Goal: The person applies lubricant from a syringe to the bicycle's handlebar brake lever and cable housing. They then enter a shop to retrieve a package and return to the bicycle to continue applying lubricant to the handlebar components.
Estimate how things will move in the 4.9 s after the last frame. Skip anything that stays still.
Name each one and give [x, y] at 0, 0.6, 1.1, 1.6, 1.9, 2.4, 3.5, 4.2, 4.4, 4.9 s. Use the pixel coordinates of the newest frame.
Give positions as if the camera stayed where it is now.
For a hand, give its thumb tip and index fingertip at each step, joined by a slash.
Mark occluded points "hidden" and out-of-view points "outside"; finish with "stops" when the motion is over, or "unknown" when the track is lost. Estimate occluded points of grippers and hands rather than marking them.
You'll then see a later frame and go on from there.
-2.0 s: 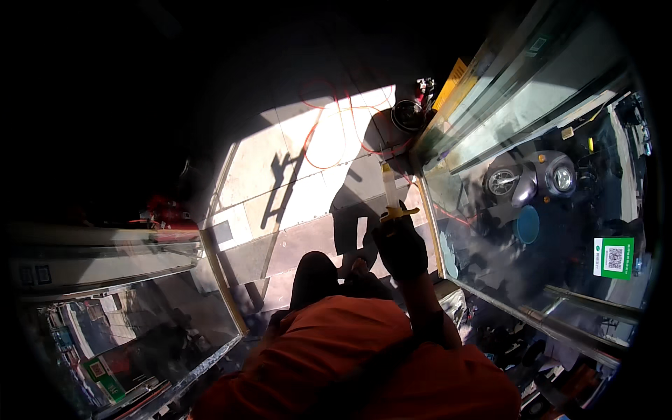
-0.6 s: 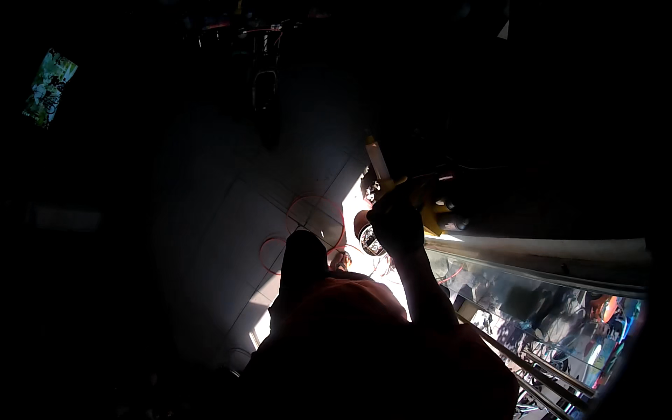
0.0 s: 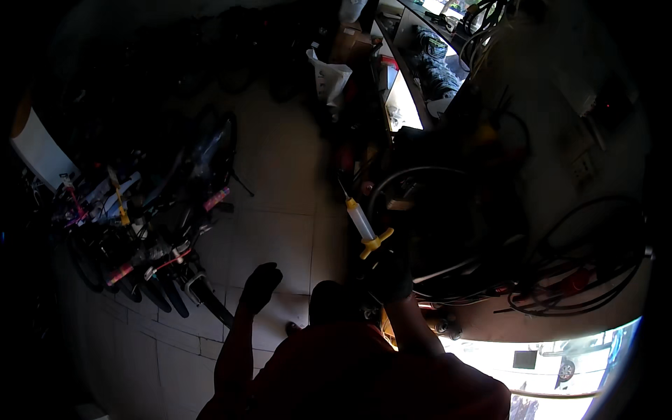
syringe with yellow handle: [363, 226] [352, 90] [381, 96] [396, 99] [394, 108] [395, 59] [444, 33] stops
small clear bottle of red lubricant: hidden [456, 32] [456, 32] [456, 32] [456, 32] [446, 22] [390, 48] [386, 58] [381, 64] [371, 59]
white bottle cap: hidden [461, 26] [461, 26] [461, 26] [461, 26] [449, 19] [394, 42] hidden hidden hidden
left hand: [277, 282]/[275, 273] [281, 140]/[284, 142] [335, 56]/[336, 59] [435, 22]/[436, 18] [465, 37]/[461, 35] [443, 25]/[448, 18] [386, 46]/[395, 43] [388, 56]/[391, 52] [383, 62]/[387, 59] [363, 55]/[374, 55]
right hand: [368, 264]/[370, 256] [359, 100]/[354, 96] [366, 91]/[374, 92] [385, 92]/[390, 96] [379, 96]/[390, 101] [377, 47]/[389, 51] [429, 27]/[440, 23] [388, 45]/[396, 52] [384, 50]/[390, 54] [374, 41]/[373, 39]

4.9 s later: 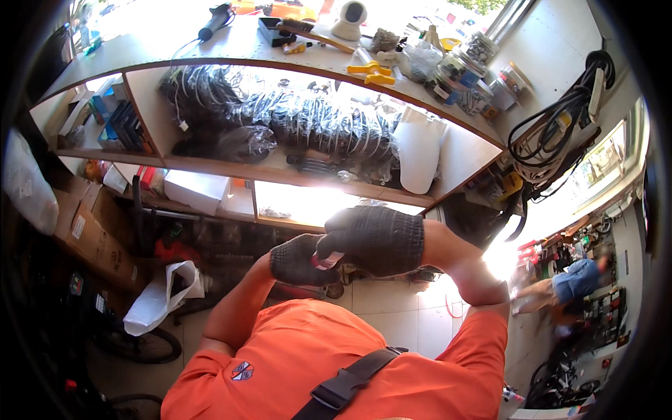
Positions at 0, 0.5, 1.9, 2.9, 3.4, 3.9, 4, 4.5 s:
syringe with yellow handle: [368, 64] [368, 64] [368, 64] [395, 136] [382, 215] [354, 209] stops
small clear bottle of red lubricant: [326, 259] [328, 260] [341, 290] [284, 230] [295, 219] [296, 213] [297, 211] [292, 207]
left hand: [332, 279]/[345, 257] [341, 281]/[352, 263] [348, 308]/[353, 292] [303, 240]/[293, 222] [307, 228]/[298, 209] [299, 222]/[298, 201] [295, 217]/[297, 198] [288, 204]/[292, 189]
right hand: [352, 258]/[330, 256] [345, 269]/[332, 259] [413, 74]/[426, 74] [411, 156]/[412, 128] [401, 229]/[391, 202] [377, 217]/[371, 188] [373, 216]/[371, 187] [385, 211]/[382, 194]

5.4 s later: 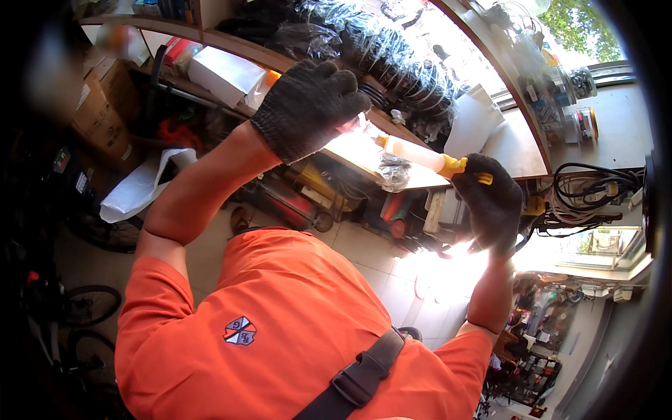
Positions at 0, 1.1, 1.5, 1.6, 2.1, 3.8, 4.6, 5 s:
syringe with yellow handle: [424, 156] [432, 158] [435, 161] [436, 162] [436, 164] [435, 169] stops
small clear bottle of red lubricant: [354, 124] [360, 126] [366, 130] [367, 130] [369, 132] [373, 139] stops
left hand: [350, 118]/[362, 105] [356, 117]/[368, 106] [361, 120]/[373, 107] [362, 120]/[375, 108] [364, 122]/[377, 112] [367, 130]/[381, 118] stops
right hand: [457, 182]/[460, 165] [465, 184]/[468, 167] [471, 185]/[472, 170] [472, 186]/[473, 172] [472, 190]/[473, 176] [475, 195]/[473, 184] stops

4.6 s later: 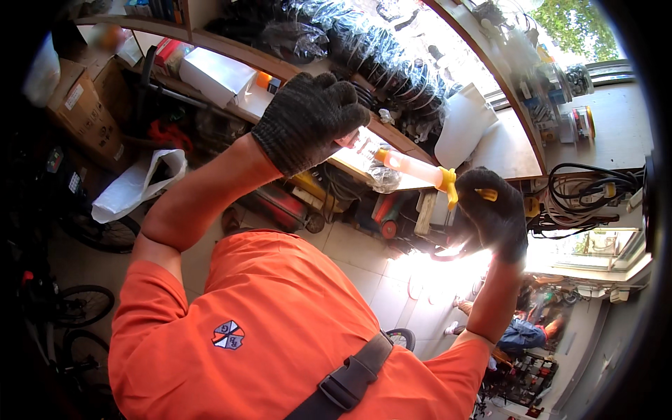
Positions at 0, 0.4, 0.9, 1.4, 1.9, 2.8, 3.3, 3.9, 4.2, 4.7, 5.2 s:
syringe with yellow handle: [422, 171] [424, 172] [424, 172] [433, 168] [418, 158] [340, 126] [336, 112] [334, 124] [328, 125] [332, 135] [326, 139]
small clear bottle of red lubricant: [356, 140] [357, 140] [355, 140] [354, 134] [353, 157] [337, 159] [337, 154] [334, 158] stops
white bottle cap: hidden hidden hidden hidden hidden hidden [374, 134] [363, 148] [358, 154] [349, 160] [347, 160]
left hand: [347, 129]/[359, 118] [348, 130]/[360, 118] [350, 131]/[358, 119] [344, 138]/[354, 119] [363, 178]/[369, 151] [354, 186]/[362, 161] [347, 174]/[365, 144] [346, 176]/[361, 153] [342, 178]/[359, 153] [350, 181]/[358, 161] [348, 183]/[353, 156]
right hand: [463, 197]/[461, 187] [462, 198]/[460, 189] [462, 198]/[460, 189] [472, 196]/[471, 183] [421, 195]/[421, 191] [503, 64]/[503, 56] [383, 151]/[375, 115] [357, 172]/[350, 157] [356, 165]/[351, 145] [354, 170]/[343, 160] [351, 178]/[345, 161]

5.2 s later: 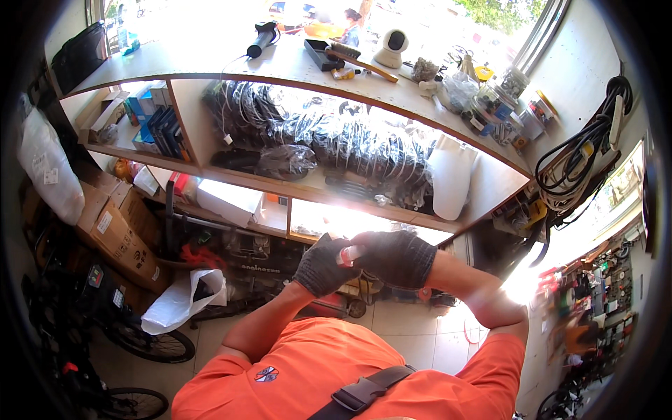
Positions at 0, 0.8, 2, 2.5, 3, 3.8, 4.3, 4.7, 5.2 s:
syringe with yellow handle: [335, 241] [329, 248] [498, 345] [530, 342] [563, 312] [584, 264] [583, 238] [577, 206] [561, 181]
small clear bottle of red lubricant: [346, 256] [407, 116] hidden hidden hidden hidden hidden hidden hidden
white bottle cap: [355, 252] [423, 107] hidden hidden hidden hidden hidden hidden hidden
left hand: [363, 268]/[360, 246] [353, 278]/[352, 253] [495, 362]/[503, 355] [528, 350]/[535, 351] [561, 315]/[564, 317] [508, 268]/[507, 271] [539, 219]/[534, 217] [511, 248]/[506, 251] [518, 184]/[513, 184]
right hand: [362, 265]/[355, 253] [429, 102]/[428, 103] [489, 368]/[494, 353] [523, 354]/[525, 348] [563, 321]/[563, 317] [587, 271]/[587, 267] [584, 243]/[584, 240] [579, 211]/[577, 208] [565, 186]/[563, 183]

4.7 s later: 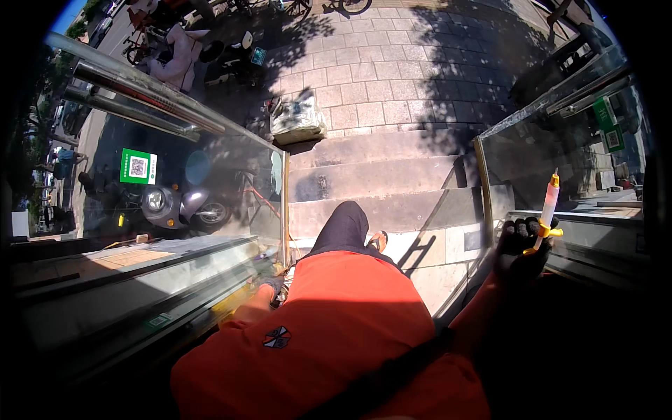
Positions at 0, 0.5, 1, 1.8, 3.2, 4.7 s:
syringe with yellow handle: [548, 210] [492, 69] [441, 9] outside outside outside
left hand: [280, 277]/[276, 278] [311, 120]/[307, 120] [311, 154]/[311, 156] [293, 82]/[291, 87] [230, 33]/[234, 38] [154, 18]/[155, 20]
right hand: [549, 243]/[546, 221] [510, 90]/[502, 76] [459, 21]/[452, 13] outside outside outside

